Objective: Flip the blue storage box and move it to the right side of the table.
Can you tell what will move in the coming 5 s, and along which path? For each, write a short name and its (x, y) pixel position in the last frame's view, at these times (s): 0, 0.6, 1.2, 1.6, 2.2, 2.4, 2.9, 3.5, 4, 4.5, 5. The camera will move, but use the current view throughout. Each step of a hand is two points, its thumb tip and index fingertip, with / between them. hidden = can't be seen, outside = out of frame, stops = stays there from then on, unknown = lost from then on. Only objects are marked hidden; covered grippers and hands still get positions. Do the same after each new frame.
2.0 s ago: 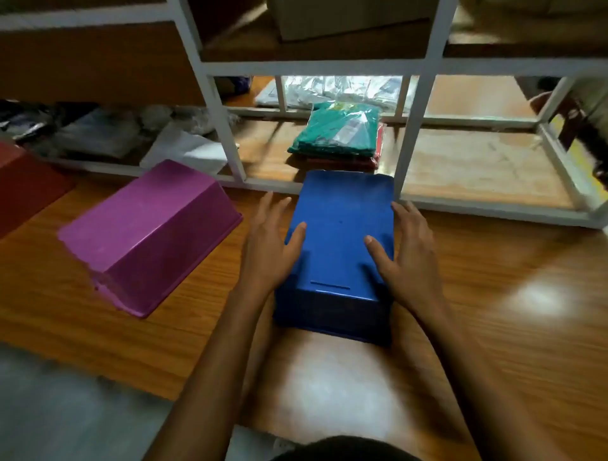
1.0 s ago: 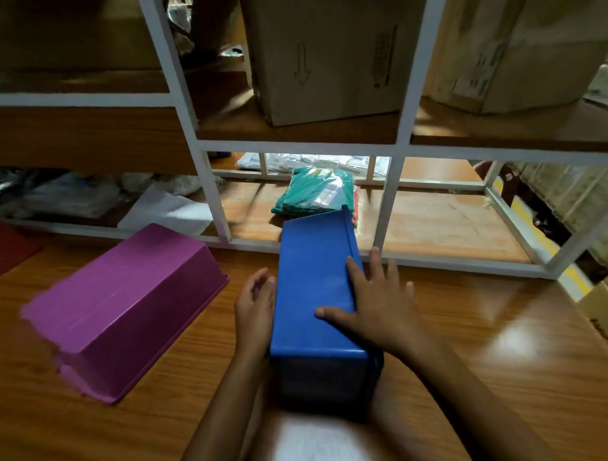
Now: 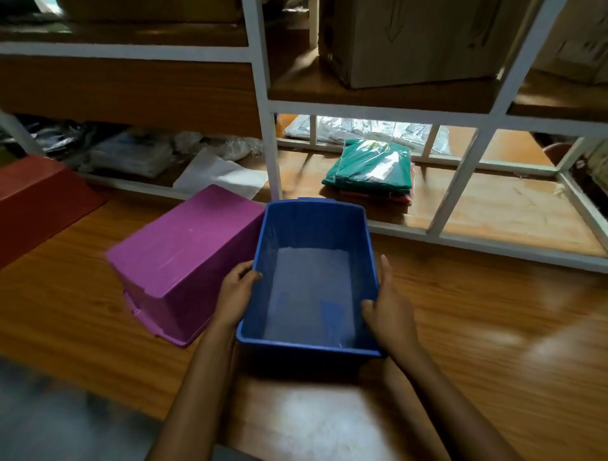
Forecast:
blue storage box: (312, 280) (321, 295) outside hidden outside outside outside outside outside stops
left hand: (257, 276)/(264, 267) (274, 287)/(287, 281) outside outside outside outside outside outside outside outside outside
right hand: (363, 298)/(385, 252) (369, 311)/(375, 298) outside unknown

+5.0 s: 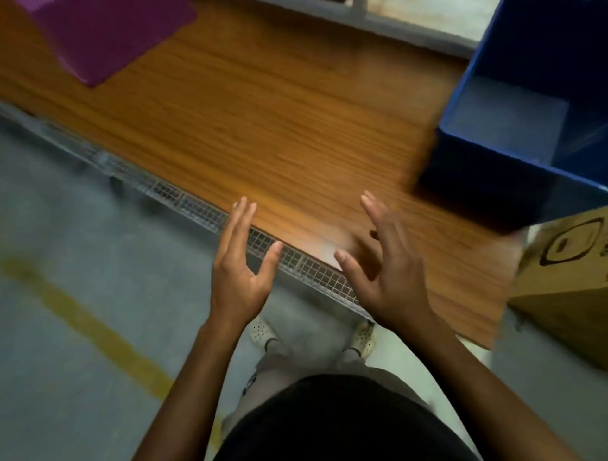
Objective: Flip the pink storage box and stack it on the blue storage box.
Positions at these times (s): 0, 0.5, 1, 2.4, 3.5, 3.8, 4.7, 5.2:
pink storage box: (105, 30) (105, 30) (105, 30) (130, 26) outside outside outside outside
left hand: (278, 239)/(255, 202) (93, 262)/(70, 240) (3, 205)/outside outside outside outside outside outside
right hand: (339, 248)/(364, 197) (127, 241)/(138, 201) (19, 185)/(23, 147) outside outside outside outside outside

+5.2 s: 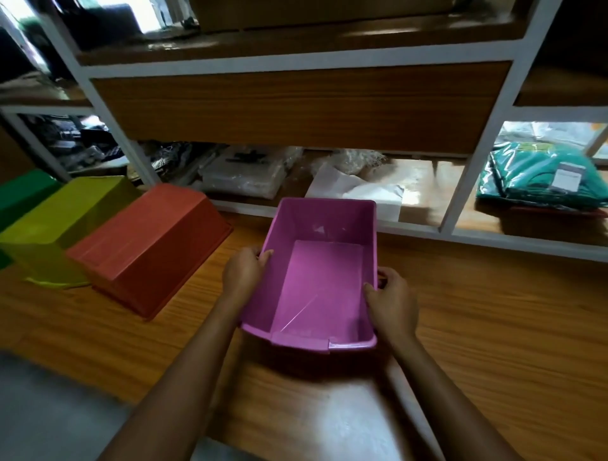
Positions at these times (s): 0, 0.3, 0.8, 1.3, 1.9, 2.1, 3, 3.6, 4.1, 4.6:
pink storage box: (315, 276) (316, 275) (314, 272) (413, 403) outside outside hidden hidden hidden hidden
left hand: (268, 249)/(262, 257) (271, 248)/(271, 262) (286, 255)/(293, 253) (367, 356)/(384, 333) outside outside unknown
right hand: (366, 283)/(372, 270) (367, 277)/(370, 288) (341, 299)/(361, 296) outside unknown

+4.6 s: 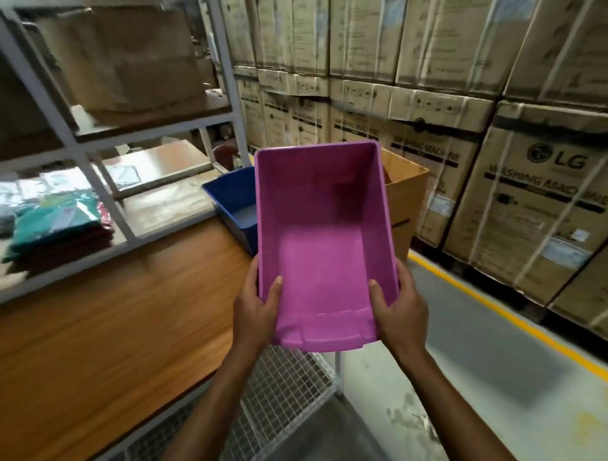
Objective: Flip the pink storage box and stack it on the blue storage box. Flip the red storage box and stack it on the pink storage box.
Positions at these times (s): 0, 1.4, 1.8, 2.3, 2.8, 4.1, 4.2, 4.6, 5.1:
pink storage box: (323, 247) (268, 141) (264, 153) (269, 162) (269, 164) (292, 196) (292, 196) hidden hidden
left hand: (280, 274)/(269, 254) (208, 146)/(225, 144) (213, 163)/(227, 163) (224, 180)/(216, 181) (248, 185)/(234, 179) (250, 421)/(202, 442) outside outside outside
right hand: (373, 281)/(391, 257) (278, 145)/(282, 145) (273, 160)/(279, 158) (283, 173)/(288, 158) (276, 186)/(276, 169) (282, 351)/(251, 322) (260, 396)/(226, 366) outside outside

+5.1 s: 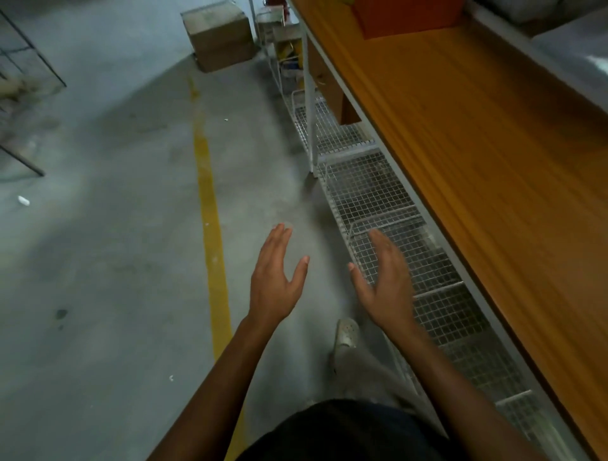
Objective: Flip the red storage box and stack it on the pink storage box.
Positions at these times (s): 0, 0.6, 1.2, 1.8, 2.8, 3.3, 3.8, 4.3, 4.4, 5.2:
red storage box: (409, 15) (409, 15) (409, 15) (409, 15) (405, 8) (408, 13) outside outside outside (418, 3)
left hand: (306, 255)/(290, 227) (282, 125)/(266, 109) (266, 16)/outside outside outside outside outside outside outside outside
right hand: (351, 263)/(370, 231) (324, 119)/(337, 95) (293, 17)/outside outside outside outside outside outside outside outside

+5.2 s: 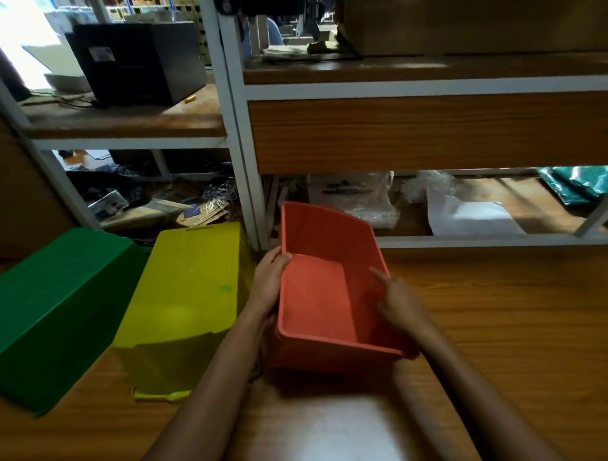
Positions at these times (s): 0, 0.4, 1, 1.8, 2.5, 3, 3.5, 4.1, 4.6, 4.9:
red storage box: (337, 290) (327, 291) (400, 295) outside outside outside outside outside outside outside
left hand: (293, 253)/(299, 250) (278, 267)/(292, 268) (352, 272)/(362, 267) outside outside outside outside outside outside outside
right hand: (379, 298)/(373, 264) (373, 283)/(395, 267) (439, 318)/(448, 316) outside unknown

